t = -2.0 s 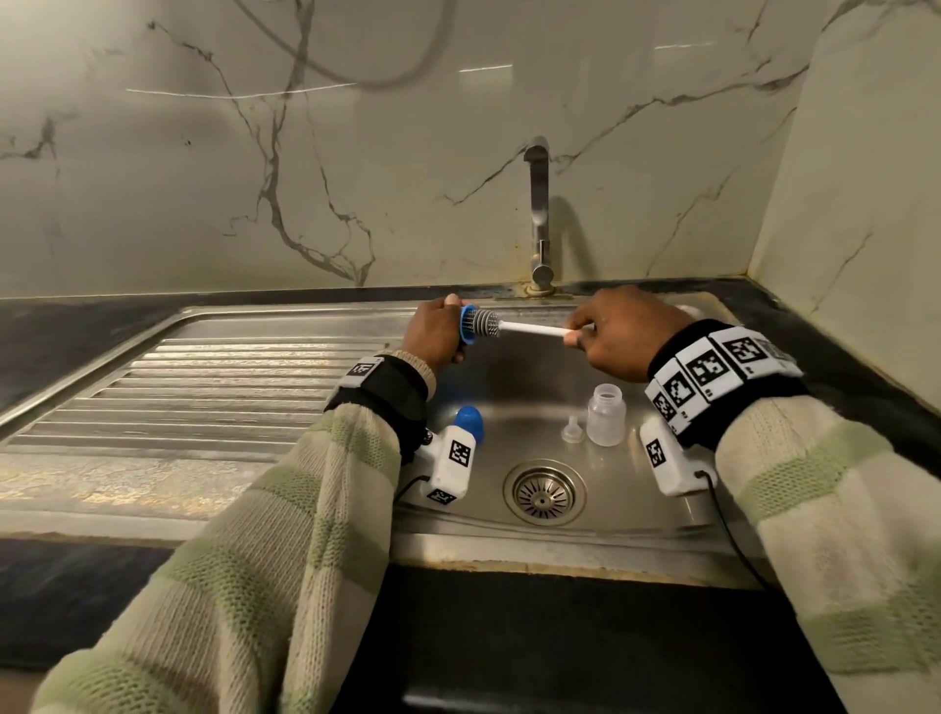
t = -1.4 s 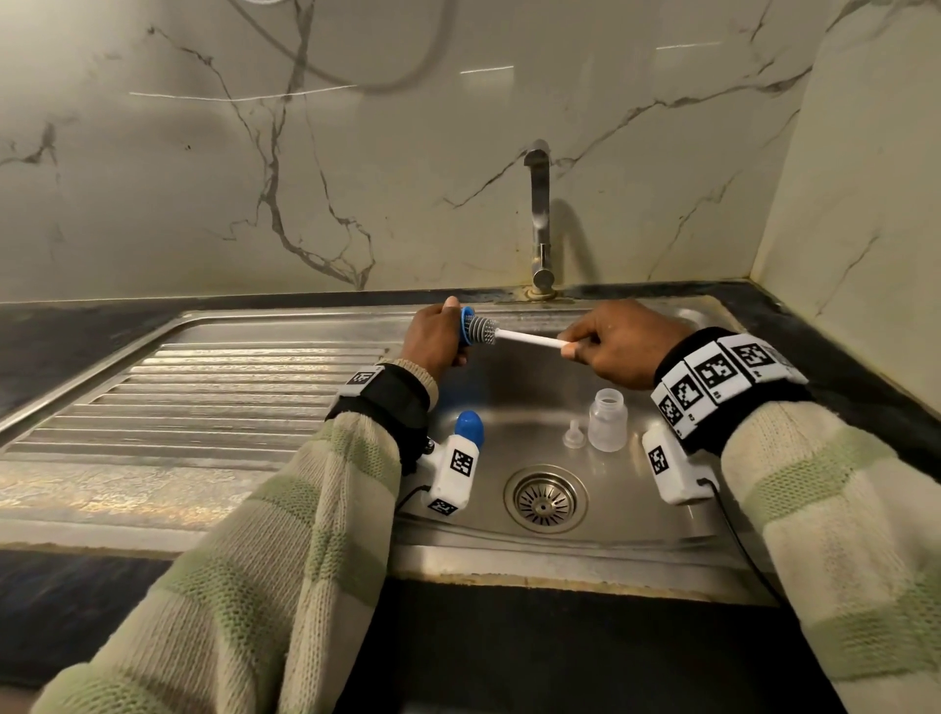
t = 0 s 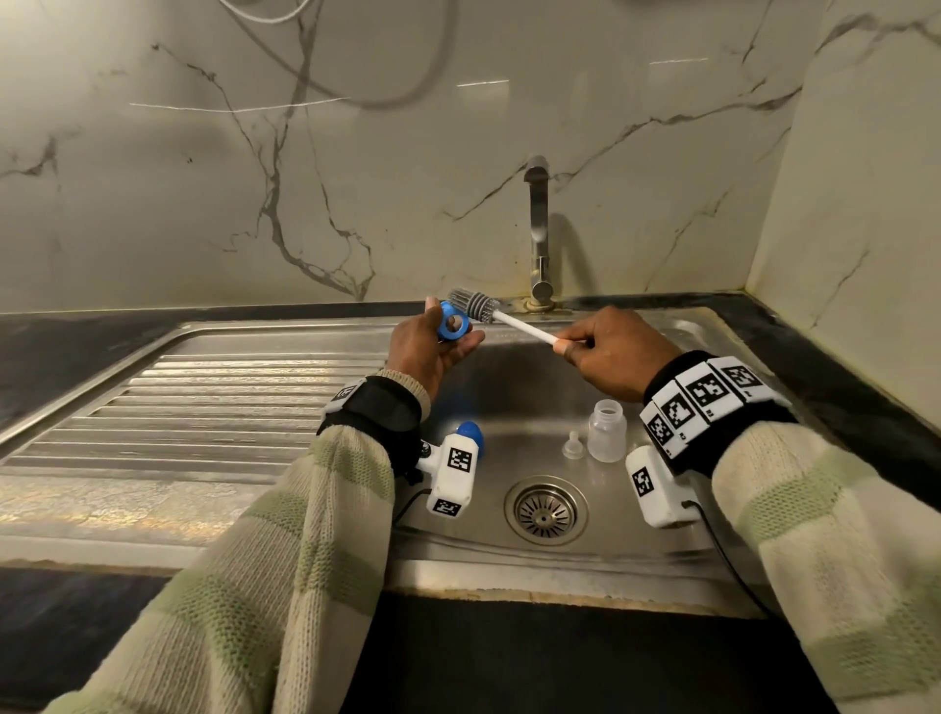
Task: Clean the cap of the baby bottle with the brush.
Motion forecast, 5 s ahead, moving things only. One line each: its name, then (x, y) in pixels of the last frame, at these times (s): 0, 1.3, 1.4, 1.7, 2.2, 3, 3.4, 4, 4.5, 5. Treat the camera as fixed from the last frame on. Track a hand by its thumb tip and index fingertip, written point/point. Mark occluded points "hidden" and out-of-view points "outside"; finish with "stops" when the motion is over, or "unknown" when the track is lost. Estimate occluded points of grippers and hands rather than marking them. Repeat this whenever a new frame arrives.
blue screw ring of the baby bottle: (453, 322) (456, 318) (455, 322) (457, 324) (455, 314) (463, 319) (458, 318) (448, 313) (454, 309) (439, 309)
left hand: (433, 304)/(452, 314) (442, 299)/(452, 308) (444, 300)/(455, 309) (443, 307)/(455, 313) (444, 301)/(455, 309) (449, 309)/(460, 310) (443, 310)/(450, 310) (432, 291)/(446, 303) (436, 289)/(453, 305) (413, 293)/(437, 303)

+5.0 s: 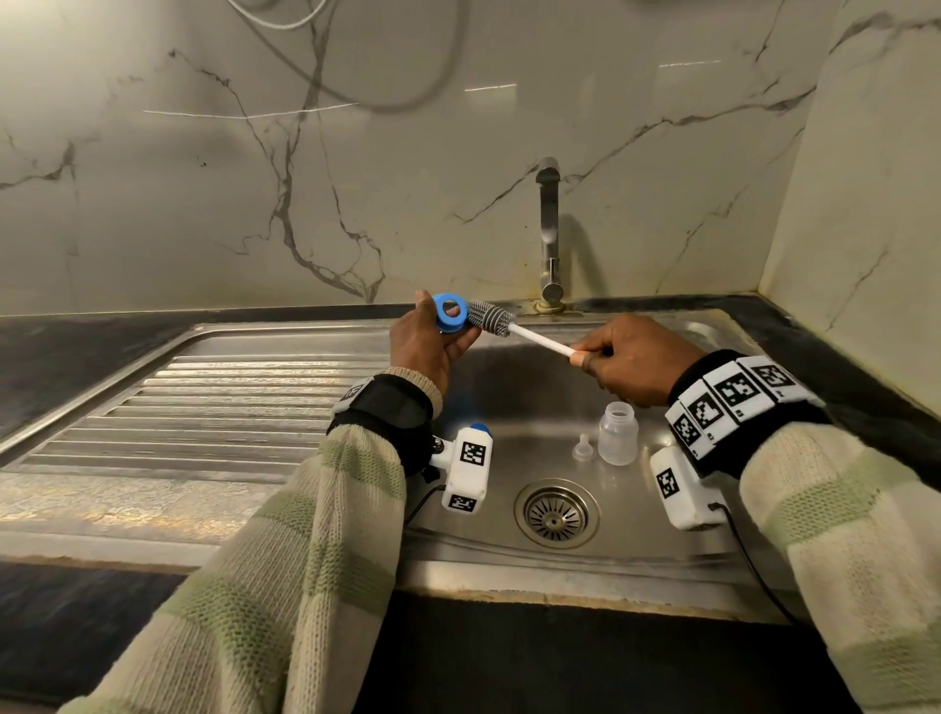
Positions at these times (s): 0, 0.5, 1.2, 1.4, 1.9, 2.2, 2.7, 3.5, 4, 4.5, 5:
bottle brush with grey bristles and white stem: (548, 343) (546, 340) (538, 339) (540, 339) (556, 322) (547, 336) (555, 330) (591, 312) (557, 330) (581, 352) (571, 356)
blue screw ring of the baby bottle: (450, 311) (449, 306) (457, 325) (458, 325) (468, 324) (463, 318) (466, 327) (439, 310) (468, 320) (490, 335) (492, 346)
left hand: (423, 294)/(447, 304) (428, 292)/(447, 303) (432, 302)/(462, 306) (430, 299)/(463, 309) (460, 297)/(477, 312) (454, 295)/(471, 303) (465, 294)/(471, 318) (470, 307)/(440, 299) (480, 341)/(454, 291) (501, 357)/(494, 300) (496, 369)/(494, 318)
right hand: (573, 354)/(566, 359) (574, 343)/(565, 342) (565, 346)/(555, 351) (565, 346)/(555, 351) (588, 328)/(575, 317) (575, 346)/(570, 366) (581, 337)/(576, 345) (616, 325)/(622, 349) (582, 333)/(572, 335) (604, 348)/(597, 349) (587, 353)/(585, 358)

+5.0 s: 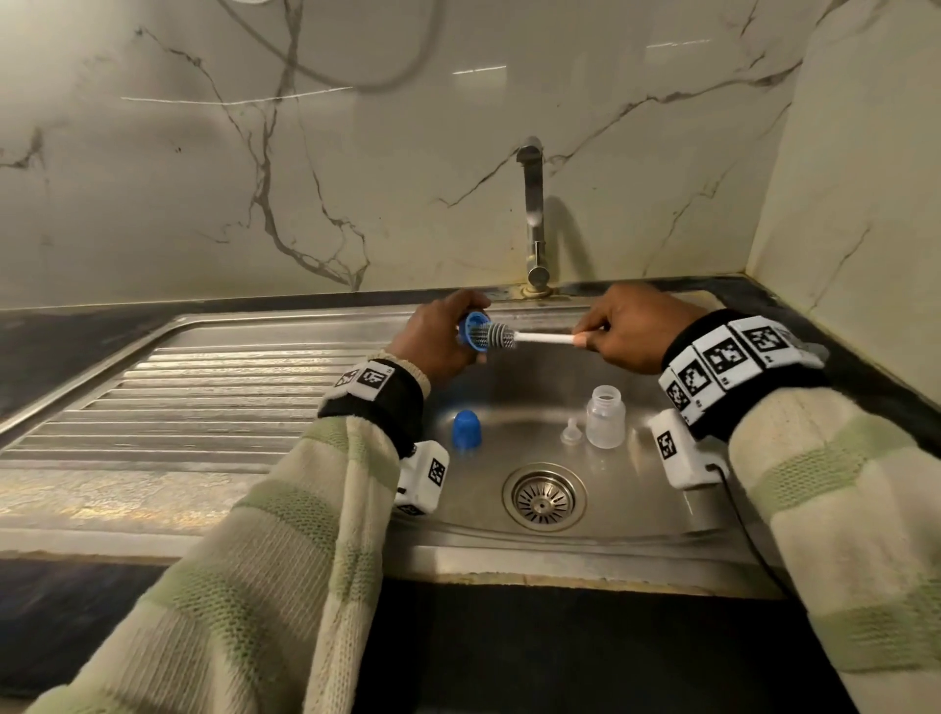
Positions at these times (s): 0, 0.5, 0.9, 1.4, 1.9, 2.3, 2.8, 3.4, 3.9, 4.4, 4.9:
bottle brush with grey bristles and white stem: (554, 339) (584, 309) (579, 324) (577, 339) (572, 347) (569, 347) (537, 343) (531, 332) (521, 351) (542, 343) (528, 331)
blue screw ring of the baby bottle: (475, 331) (474, 340) (506, 362) (549, 420) (535, 431) stops
blue dome-shaped bottle cap: (466, 430) (466, 430) (466, 430) (466, 430) (466, 430) (473, 401) (442, 328) (460, 325) (449, 332) (468, 336) (464, 322)
left hand: (480, 354)/(477, 303) (485, 366)/(475, 321) (521, 369)/(483, 342) (549, 433)/(532, 415) (507, 409)/(489, 399) (475, 397)/(461, 385) (435, 319)/(442, 327) (457, 296)/(469, 323) (454, 293)/(451, 338) (470, 298)/(467, 348) (459, 285)/(465, 339)
right hand: (570, 335)/(568, 341) (608, 319)/(601, 322) (598, 334)/(596, 338) (595, 348)/(595, 352) (590, 352)/(591, 359) (586, 351)/(586, 360) (559, 345)/(552, 345) (553, 340)/(546, 345) (541, 351)/(530, 351) (560, 346)/(554, 351) (550, 338)/(544, 344)

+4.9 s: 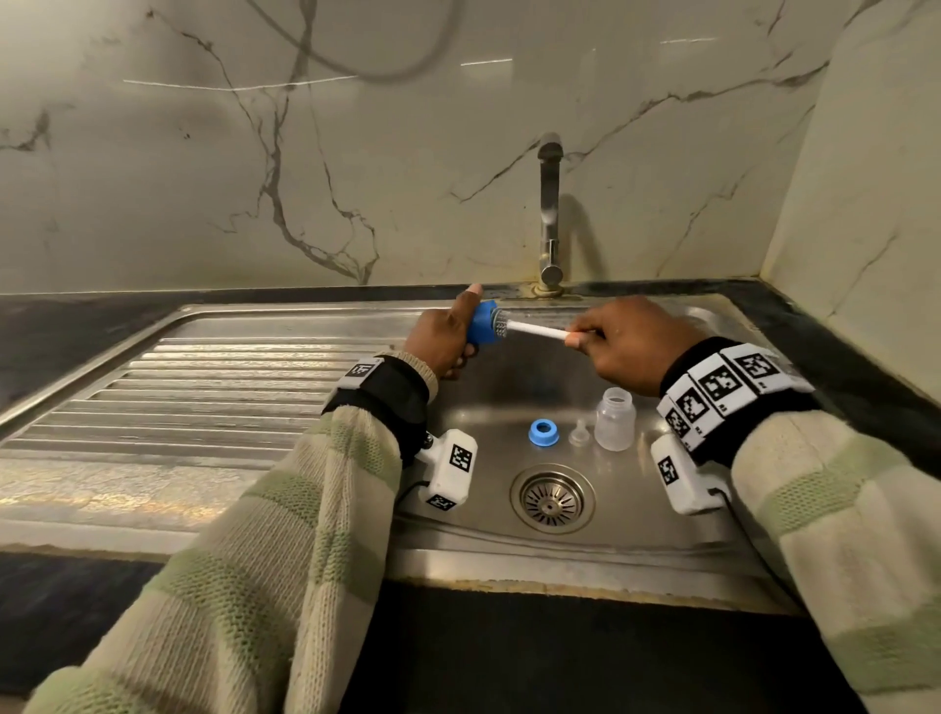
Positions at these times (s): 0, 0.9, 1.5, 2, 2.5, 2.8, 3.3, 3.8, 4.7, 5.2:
bottle brush with grey bristles and white stem: (545, 331) (558, 336) (548, 324) (550, 337) (549, 338) (552, 323) (569, 316) (556, 320) (547, 333) (561, 325)
blue dome-shaped bottle cap: (484, 322) (477, 322) (474, 317) (466, 317) (465, 316) (470, 311) (468, 305) (459, 295) (468, 301) (477, 306)
left hand: (475, 282)/(479, 337) (470, 283)/(474, 331) (466, 279)/(469, 326) (458, 276)/(459, 322) (457, 278)/(458, 319) (458, 275)/(464, 320) (452, 280)/(453, 302) (433, 272)/(456, 292) (452, 277)/(460, 295) (475, 326)/(482, 298)
right hand: (568, 340)/(561, 345) (579, 341)/(573, 348) (569, 333)/(561, 336) (573, 340)/(566, 342) (570, 343)/(562, 346) (572, 329)/(567, 336) (590, 323)/(591, 338) (575, 328)/(574, 348) (568, 340)/(563, 356) (583, 334)/(583, 351)

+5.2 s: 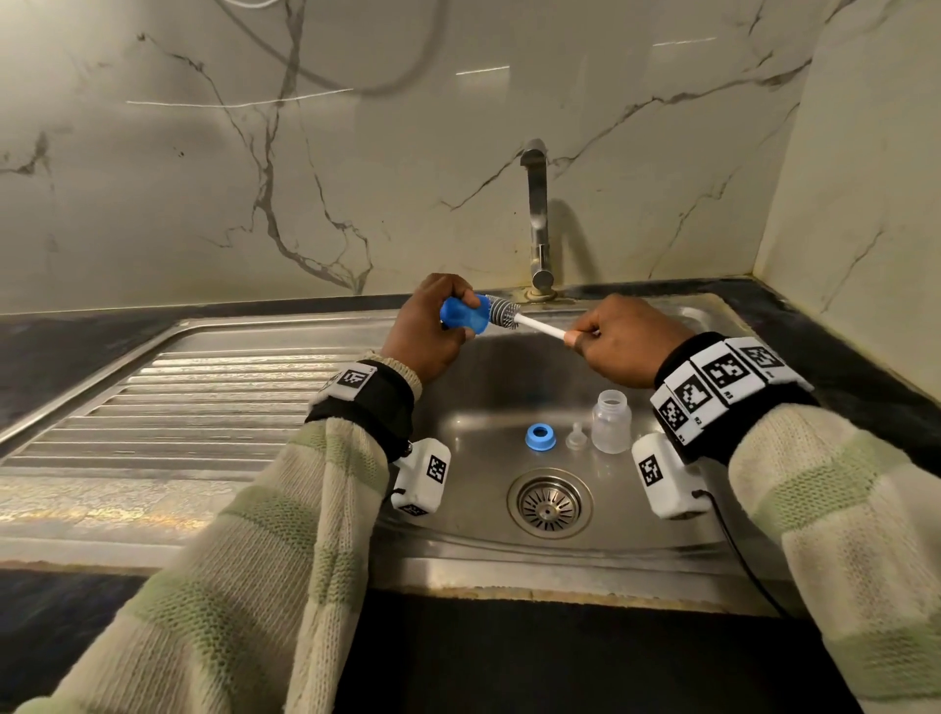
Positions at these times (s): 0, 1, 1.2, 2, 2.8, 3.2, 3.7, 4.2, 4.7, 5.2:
bottle brush with grey bristles and white stem: (548, 330) (526, 346) (531, 324) (532, 315) (524, 323) (524, 333) (522, 337) (533, 313) (522, 334) (530, 316)
blue dome-shaped bottle cap: (465, 314) (453, 309) (440, 317) (440, 313) stops
left hand: (465, 333)/(470, 305) (427, 304)/(452, 295) (421, 302)/(446, 293) (422, 286)/(452, 303) (431, 285)/(458, 299) (421, 288)/(449, 301) (423, 288)/(451, 300) (429, 291)/(449, 299) (423, 283)/(453, 300) (419, 283)/(449, 292)
right hand: (571, 338)/(572, 355) (545, 350)/(538, 353) (547, 337)/(541, 344) (548, 331)/(543, 339) (546, 334)/(539, 344) (547, 338)/(540, 346) (545, 339)/(537, 348) (550, 333)/(546, 345) stops

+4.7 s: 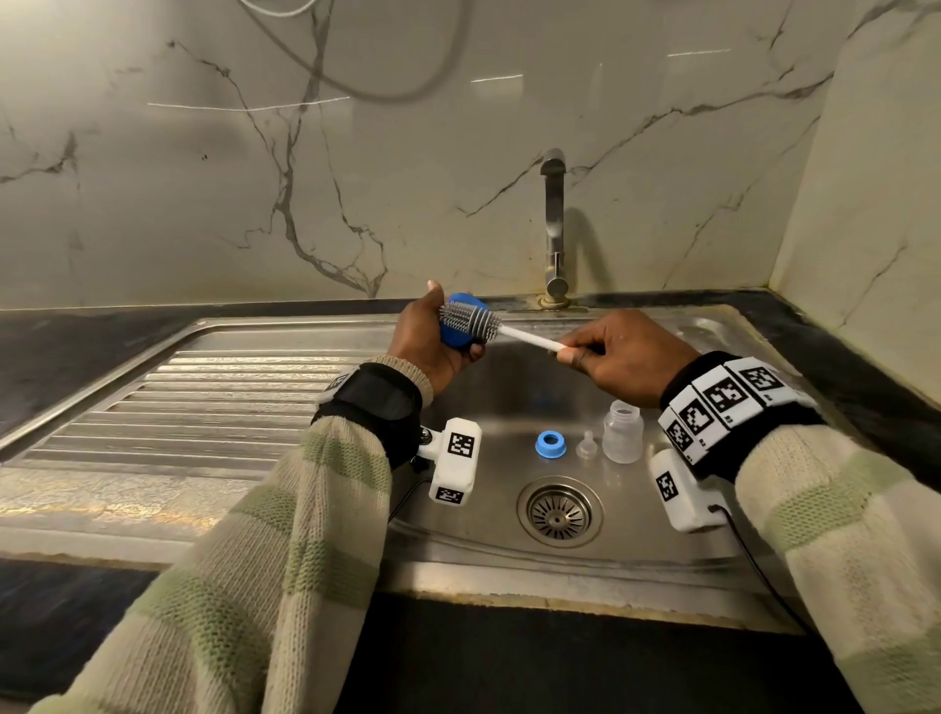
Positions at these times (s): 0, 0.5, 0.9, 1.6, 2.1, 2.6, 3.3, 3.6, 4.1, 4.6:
bottle brush with grey bristles and white stem: (538, 342) (546, 324) (543, 334) (544, 338) (551, 322) (552, 323) (551, 322) (606, 295) (582, 342) (581, 351)
blue dome-shaped bottle cap: (462, 319) (461, 316) (456, 317) (457, 318) (461, 323) (459, 314) (453, 312) (453, 314) (504, 413) (510, 446)
left hand: (439, 288)/(468, 306) (435, 289)/(464, 297) (438, 289)/(460, 303) (435, 287)/(463, 301) (435, 294)/(462, 308) (432, 281)/(464, 303) (439, 293)/(470, 304) (440, 295)/(464, 308) (507, 419)/(507, 410) (508, 455)/(502, 430)
right hand: (562, 349)/(558, 360) (564, 343)/(562, 355) (564, 346)/(556, 351) (565, 344)/(556, 354) (570, 344)/(567, 357) (568, 343)/(566, 360) (568, 341)/(561, 353) (620, 316)/(614, 327) (600, 354)/(600, 366) (596, 361)/(595, 367)

